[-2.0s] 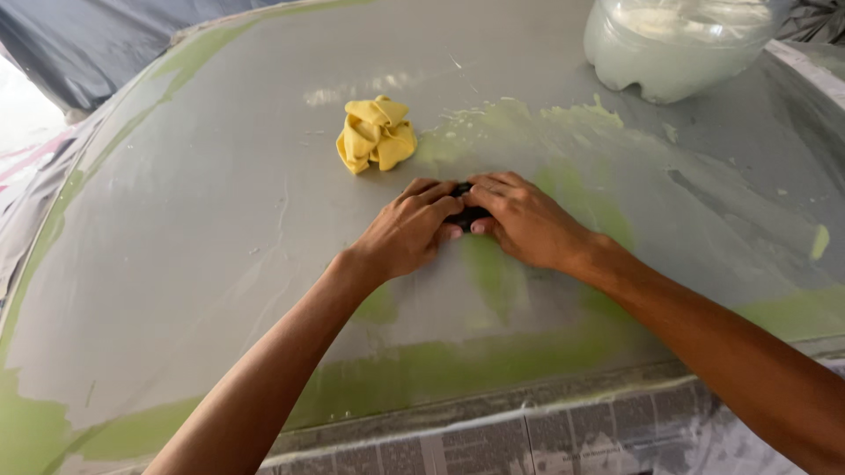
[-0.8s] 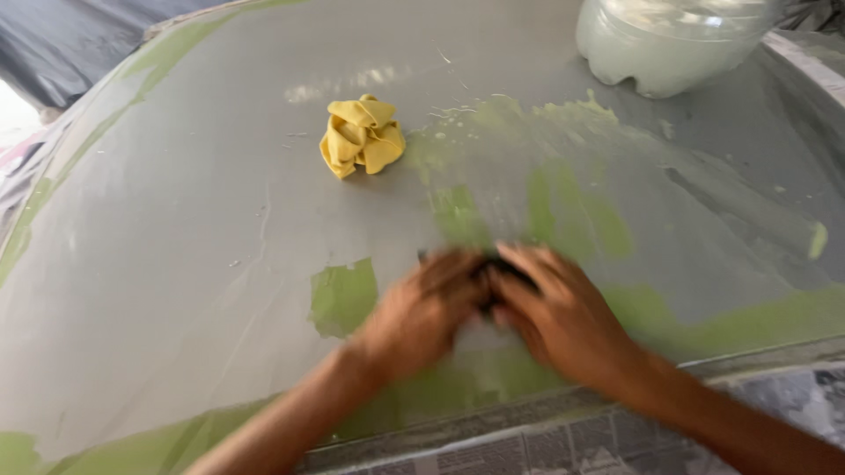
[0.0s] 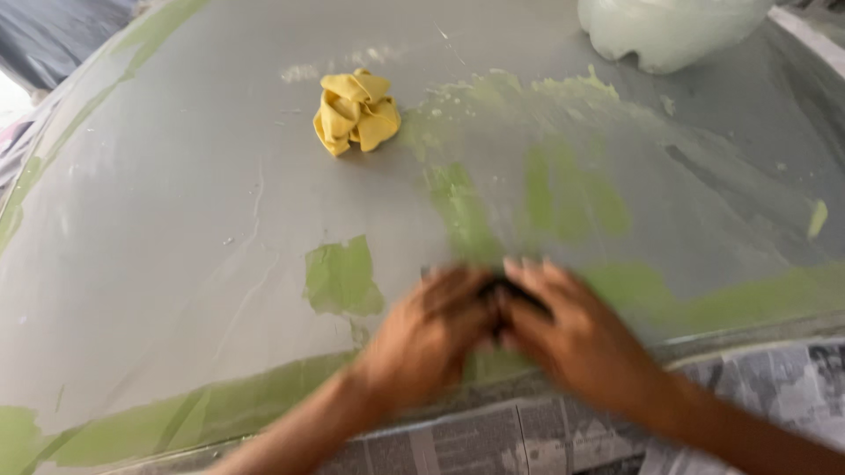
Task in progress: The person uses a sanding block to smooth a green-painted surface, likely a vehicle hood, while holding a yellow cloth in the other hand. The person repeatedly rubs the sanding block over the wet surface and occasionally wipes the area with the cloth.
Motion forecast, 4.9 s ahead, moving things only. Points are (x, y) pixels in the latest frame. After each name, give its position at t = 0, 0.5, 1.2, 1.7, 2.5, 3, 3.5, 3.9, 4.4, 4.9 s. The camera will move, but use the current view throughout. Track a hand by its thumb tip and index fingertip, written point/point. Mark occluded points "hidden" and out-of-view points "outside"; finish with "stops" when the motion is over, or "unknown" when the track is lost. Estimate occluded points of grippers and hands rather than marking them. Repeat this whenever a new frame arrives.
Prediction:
black sanding block: (491, 306) (480, 250) (496, 332) (477, 287) (482, 300) (469, 260) (454, 205) (484, 300) (523, 271) (562, 125)
left hand: (480, 330)/(494, 308) (474, 278)/(481, 254) (482, 347)/(497, 316) (458, 320)/(479, 298) (472, 344)/(481, 298) (464, 284)/(477, 251) (444, 236)/(454, 213) (461, 343)/(480, 301) (458, 273)/(437, 202) (539, 282)/(500, 194)
right hand: (506, 335)/(503, 294) (494, 282)/(493, 253) (503, 372)/(505, 331) (503, 309)/(482, 280) (503, 310)/(493, 271) (487, 270)/(478, 233) (481, 224)/(469, 185) (500, 340)/(502, 292) (537, 318)/(545, 270) (553, 154)/(584, 130)

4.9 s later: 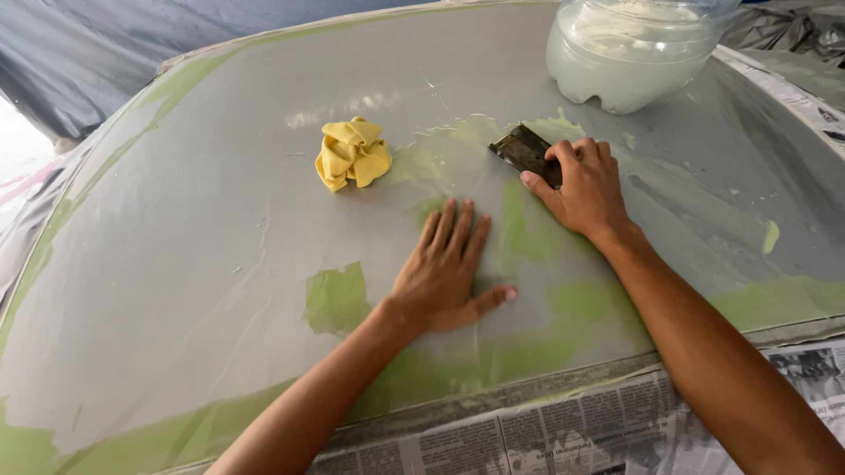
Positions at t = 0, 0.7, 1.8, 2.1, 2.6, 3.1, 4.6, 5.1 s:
black sanding block: (532, 157) (528, 161) (527, 177) (523, 176) (508, 200) (491, 227) (467, 274) (446, 186)
yellow cloth: (353, 153) (353, 153) (369, 151) (353, 139) (544, 194) (363, 173) stops
left hand: (513, 291)/(478, 215) (541, 317)/(545, 257) (405, 180)/(381, 127) (374, 162)/(354, 131) (532, 228)/(539, 174) (387, 189)/(367, 158) (391, 195)/(372, 157) (390, 198)/(370, 155)
right hand: (526, 181)/(552, 161) (524, 186)/(549, 163) (519, 195)/(542, 166) (517, 196)/(538, 166) (497, 235)/(498, 204) (479, 245)/(477, 222) (463, 298)/(455, 266) (437, 205)/(435, 179)

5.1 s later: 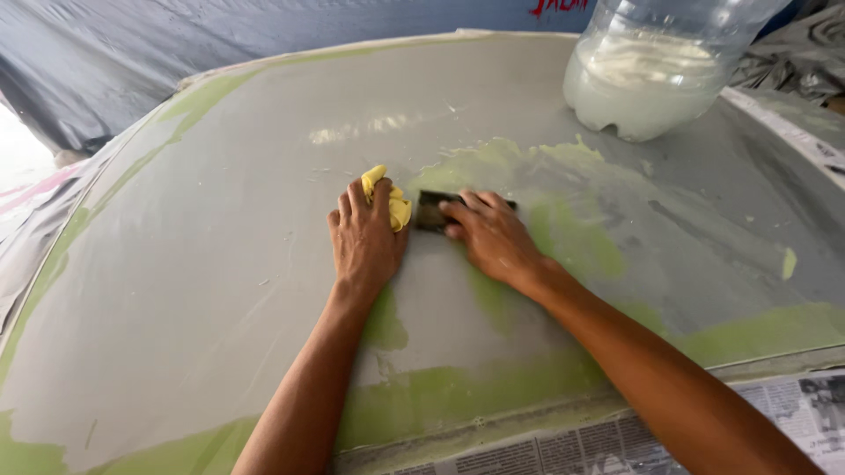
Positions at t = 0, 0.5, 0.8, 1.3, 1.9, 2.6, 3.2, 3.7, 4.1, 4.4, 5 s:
black sanding block: (459, 214) (458, 233) (444, 208) (447, 267) (454, 224) (489, 258) (513, 344) (515, 262) (508, 255) (486, 269) (469, 257)
yellow cloth: (385, 198) (347, 181) (348, 192) (348, 188) (352, 193) (347, 199) (348, 191) (352, 199) (356, 197) (357, 194) (354, 189)
left hand: (403, 223)/(386, 181) (372, 199)/(347, 165) (371, 211)/(347, 177) (369, 209)/(346, 173) (372, 211)/(348, 178) (369, 214)/(344, 183) (370, 211)/(345, 180) (394, 223)/(350, 179) (392, 217)/(353, 181) (398, 213)/(354, 179) (393, 193)/(355, 166)
right hand: (451, 232)/(449, 206) (450, 262)/(448, 231) (431, 223)/(433, 199) (436, 279)/(433, 247) (444, 239)/(443, 213) (483, 286)/(480, 256) (508, 371)/(496, 336) (506, 288)/(505, 260) (500, 279)/(499, 250) (474, 288)/(471, 260) (457, 279)/(457, 250)

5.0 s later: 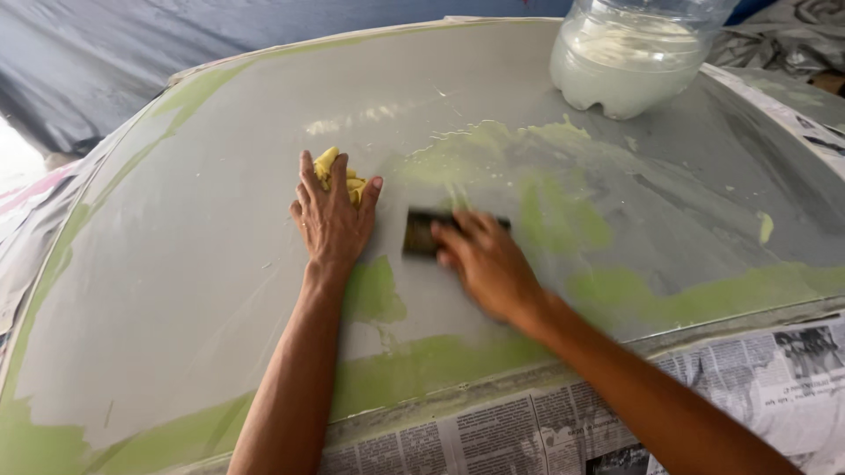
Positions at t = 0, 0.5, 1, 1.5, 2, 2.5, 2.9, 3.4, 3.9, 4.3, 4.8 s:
black sanding block: (452, 236) (453, 223) (467, 233) (509, 324) (402, 219) (439, 208) (465, 237) (497, 235) (524, 310) (498, 341) (472, 352)
yellow cloth: (339, 177) (321, 201) (321, 201) (321, 201) (407, 156) (536, 141) (573, 154) (600, 149) (593, 152) stops
left hand: (377, 180)/(340, 155) (400, 195)/(360, 147) (465, 258)/(455, 221) (525, 358)/(518, 306) (426, 227)/(409, 197) (458, 230)/(444, 204) (486, 257)/(473, 230) (518, 252)/(503, 223) (539, 336)/(529, 297) (517, 369)/(505, 326) (499, 384)/(510, 350)
right hand: (442, 257)/(441, 230) (443, 244)/(442, 218) (513, 170)/(504, 155) (334, 250)/(293, 175) (409, 185)/(404, 146) (522, 157)/(542, 126) (562, 167)/(584, 143) (590, 164)/(609, 136) (588, 168)/(606, 140) (584, 171)/(600, 146) (594, 171)/(609, 148)

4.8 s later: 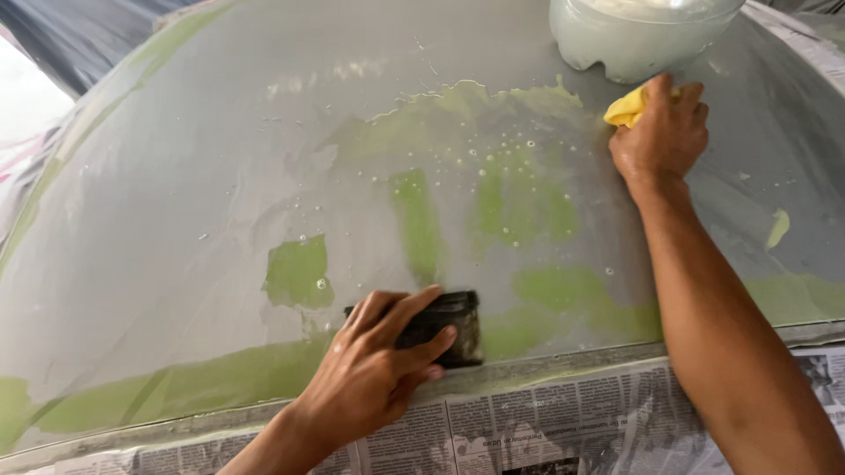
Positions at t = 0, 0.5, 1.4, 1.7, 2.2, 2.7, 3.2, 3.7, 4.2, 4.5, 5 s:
black sanding block: (419, 334) (422, 331) (480, 345) (379, 361) (435, 343) (396, 359) (373, 369) (450, 341) (468, 341) (428, 350) (471, 346)
yellow cloth: (631, 108) (624, 108) (640, 123) (643, 131) (657, 133) (672, 139) (659, 141) (653, 147) (659, 145) (644, 141) (662, 148)
left hand: (442, 371)/(461, 336) (432, 365)/(459, 337) (481, 390)/(502, 360) (403, 399)/(423, 366) (449, 388)/(461, 357) (414, 409)/(432, 371) (405, 418)/(421, 378) (469, 390)/(492, 358) (477, 388)/(498, 355) (456, 396)/(475, 366) (475, 389)/(502, 364)
right hand: (629, 126)/(651, 97) (635, 133)/(645, 104) (656, 147)/(669, 114) (658, 143)/(666, 127) (674, 150)/(682, 132) (677, 170)/(689, 151) (669, 165)/(679, 139) (673, 165)/(679, 137) (673, 162)/(673, 138) (671, 161)/(672, 138) (681, 163)/(680, 142)

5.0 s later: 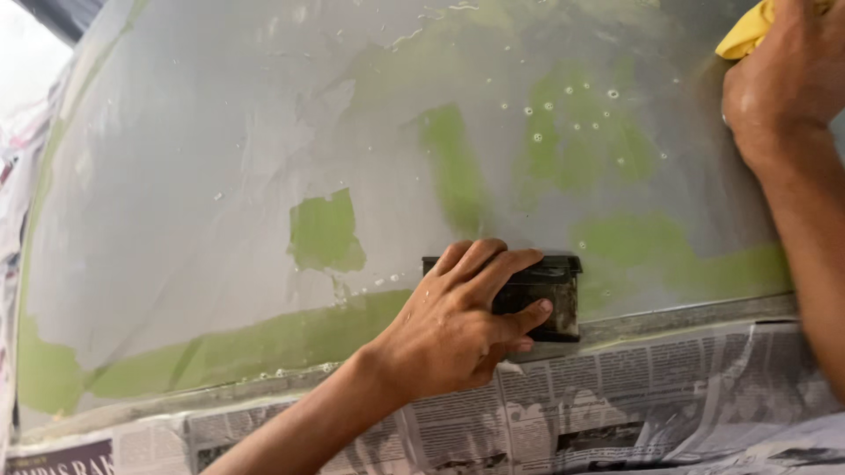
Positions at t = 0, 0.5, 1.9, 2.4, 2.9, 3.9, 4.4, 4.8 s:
black sanding block: (510, 300) (477, 313) (451, 312) (564, 269) (622, 242) (507, 299) (572, 255) (579, 255)
yellow cloth: (747, 30) (764, 29) (774, 43) (787, 55) (816, 35) (798, 62) (820, 49) (823, 51)
left hand: (517, 345)/(549, 318) (491, 368)/(518, 336) (476, 367)/(495, 329) (556, 322)/(591, 301) (635, 300)/(664, 261) (537, 355)/(550, 314) (583, 308)/(606, 273) (584, 304)/(613, 275)
right hand: (771, 48)/(776, 18) (781, 49)/(787, 15) (787, 68)/(802, 35) (813, 76)/(828, 39) (816, 78)/(843, 32) (820, 81)/(830, 48) (843, 78)/outside outside

